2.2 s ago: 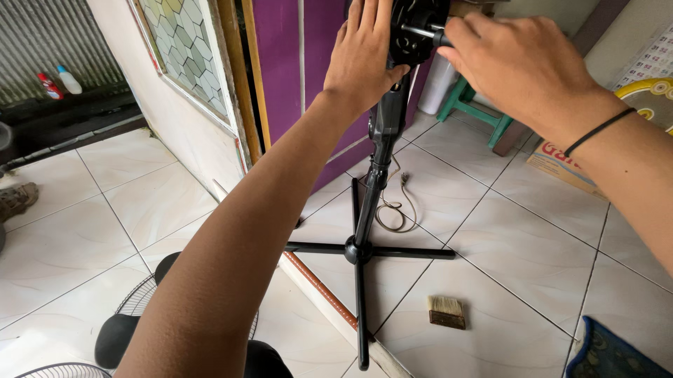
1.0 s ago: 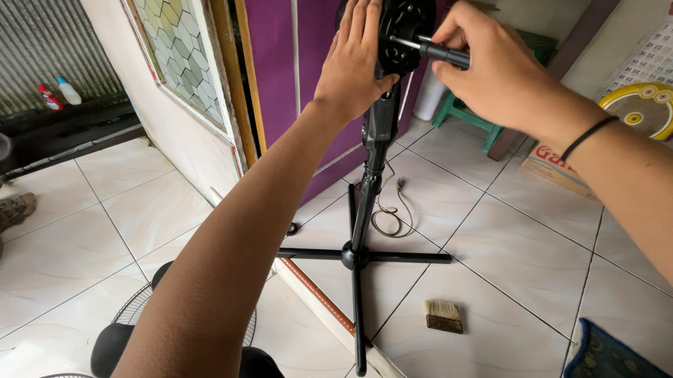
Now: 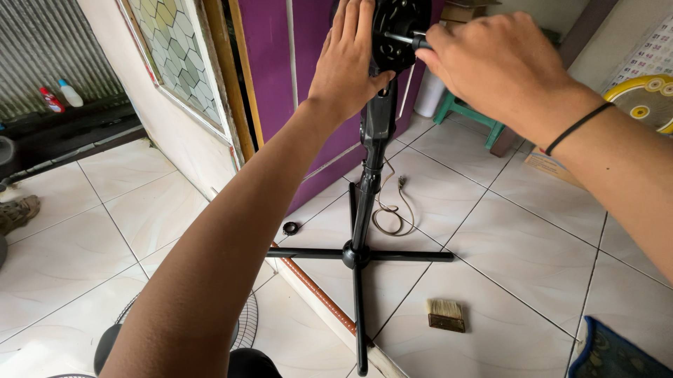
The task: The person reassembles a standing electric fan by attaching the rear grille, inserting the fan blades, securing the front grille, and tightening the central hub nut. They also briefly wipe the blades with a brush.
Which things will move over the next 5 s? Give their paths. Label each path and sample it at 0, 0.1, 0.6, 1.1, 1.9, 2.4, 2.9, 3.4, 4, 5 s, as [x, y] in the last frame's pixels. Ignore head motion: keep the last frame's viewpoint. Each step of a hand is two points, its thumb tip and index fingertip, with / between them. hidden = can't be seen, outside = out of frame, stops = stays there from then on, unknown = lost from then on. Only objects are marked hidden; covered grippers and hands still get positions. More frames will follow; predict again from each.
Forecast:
black-handled screwdriver: [420, 42] [418, 44] [413, 42] [414, 41] [417, 37] [456, 50] [501, 116] [470, 224] [438, 335] [408, 319]
left hand: [388, 75]/outside [387, 75]/outside [388, 77]/outside [386, 74]/outside [387, 71]/[370, 6] [388, 77]/[377, 7] [386, 70]/[374, 27] [390, 174]/[353, 114] [399, 208]/[376, 189] [331, 209]/[317, 192]
right hand: [431, 62]/[458, 52] [424, 41]/[432, 64] [433, 62]/[451, 44] [419, 54]/[431, 35] [420, 41]/[420, 36] [449, 49]/[450, 46] [487, 111]/[486, 114] [460, 217]/[467, 213] [429, 334]/[439, 330] [397, 265]/[404, 264]

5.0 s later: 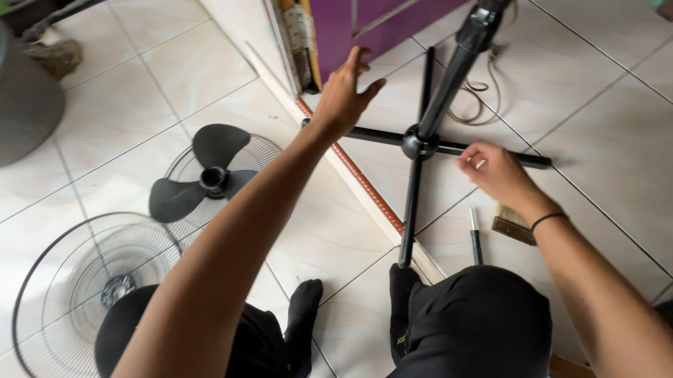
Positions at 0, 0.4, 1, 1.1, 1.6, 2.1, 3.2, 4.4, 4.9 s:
black rear fan grille: [116, 291] [116, 291] [116, 291] [116, 291] [116, 291] [112, 256] [86, 140] outside outside
left hand: [385, 81]/[371, 55] [213, 89]/[202, 74] [91, 215]/[79, 204] [105, 242]/[89, 228] [161, 299]/[154, 252] [159, 297]/[157, 254] [146, 191]/[150, 138] [366, 24]/outside outside
right hand: [455, 164]/[463, 164] [346, 102]/[353, 101] [152, 176]/[150, 163] [147, 200]/[139, 184] [187, 258]/[150, 249] [184, 259]/[154, 254] [196, 158]/[156, 137] outside outside

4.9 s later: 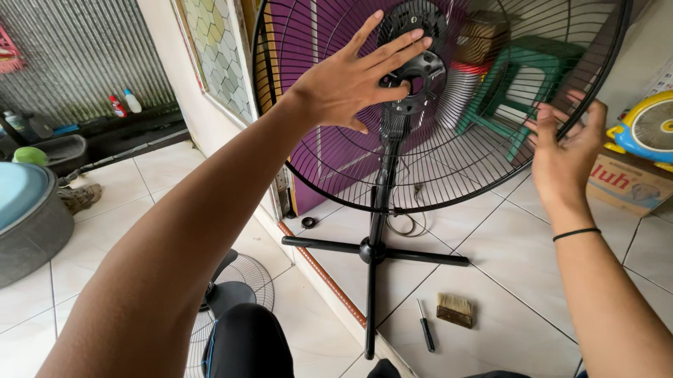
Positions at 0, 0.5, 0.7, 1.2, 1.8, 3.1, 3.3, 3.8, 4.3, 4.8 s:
black rear fan grille: [414, 83] [419, 57] [417, 51] [416, 48] [417, 46] stops
left hand: [361, 133]/[404, 86] [369, 110]/[426, 33] [368, 102]/[425, 28] [368, 98]/[426, 25] [371, 96]/[424, 25] [392, 95]/[412, 31] [394, 89]/[414, 29] [373, 88]/[398, 47] [382, 93]/[396, 51] [374, 108]/[381, 58]
right hand: [545, 110]/[567, 95] [562, 93]/[565, 83] [555, 88]/[561, 78] [548, 86]/[552, 74] [474, 77]/[502, 33] [425, 104]/[435, 47] [424, 102]/[436, 45] [429, 116]/[431, 58] [430, 103]/[432, 56] [428, 113]/[431, 66]

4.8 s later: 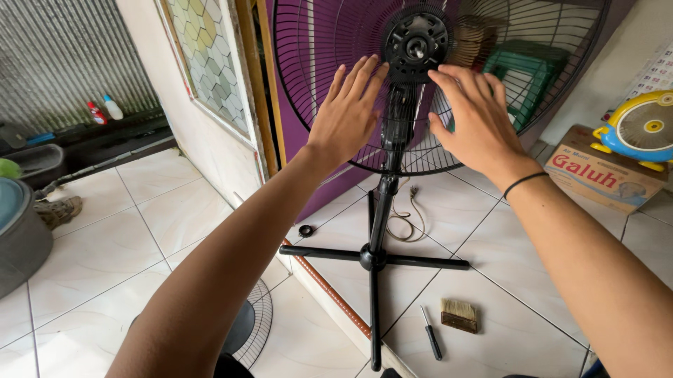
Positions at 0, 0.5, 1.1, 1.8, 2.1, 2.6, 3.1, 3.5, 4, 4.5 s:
black rear fan grille: [415, 47] [415, 47] [415, 47] [415, 47] [415, 47] [415, 47] [415, 47] [415, 47] [415, 47] [415, 68]
black ring-shaped lock nut: [306, 230] [306, 230] [306, 230] [307, 232] [309, 229] [354, 266] [381, 273] [361, 253] [421, 101] [415, 76]
small black blade cap: hidden hidden [279, 215] hidden hidden hidden [353, 298] [353, 306] stops
left hand: [374, 114]/[382, 64] [318, 170]/[320, 135] [282, 222]/[276, 209] [290, 229]/[288, 211] [297, 231]/[289, 214] [346, 264]/[347, 249] [354, 300]/[357, 273] [346, 252]/[349, 232] [366, 154]/[368, 129] [378, 97]/[399, 36]
right hand: [431, 118]/[433, 72] [343, 189]/[340, 181] [309, 233]/[312, 226] [304, 242]/[308, 225] [306, 237]/[311, 222] [352, 279]/[352, 258] [380, 290]/[378, 264] [363, 272]/[358, 239] [411, 128]/[425, 83] [415, 97]/[415, 57]

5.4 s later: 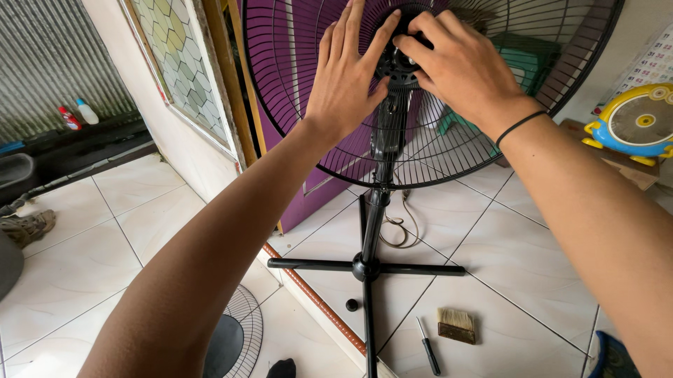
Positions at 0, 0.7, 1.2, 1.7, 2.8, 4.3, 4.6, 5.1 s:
left hand: [385, 77]/[395, 11] [393, 74]/[393, 12] [393, 67]/[396, 28] [391, 61]/[397, 27] [395, 78]/[392, 25] [400, 84]/[393, 22] [412, 72]/[399, 21] [403, 96]/[430, 63]
right hand: [419, 77]/[400, 39] [403, 80]/[422, 38] [413, 84]/[418, 25] [395, 78]/[430, 56] [414, 79]/[413, 32] [419, 100]/[435, 84] [409, 106]/[417, 90] [421, 95]/[426, 80]

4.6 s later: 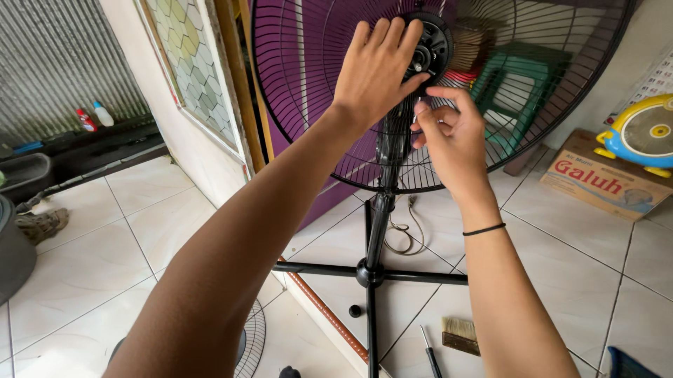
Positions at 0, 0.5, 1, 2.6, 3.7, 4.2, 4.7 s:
left hand: [419, 75]/[407, 25] [410, 99]/[437, 66] [399, 87]/[411, 9] [396, 89]/[411, 17] [394, 89]/[411, 16] [394, 91]/[400, 22] [394, 91]/[405, 15]
right hand: [415, 108]/[423, 93] [427, 98]/[433, 83] [417, 90]/[433, 49] [409, 86]/[432, 23] [398, 73]/[441, 49] [412, 77]/[428, 28] [413, 79]/[431, 15]

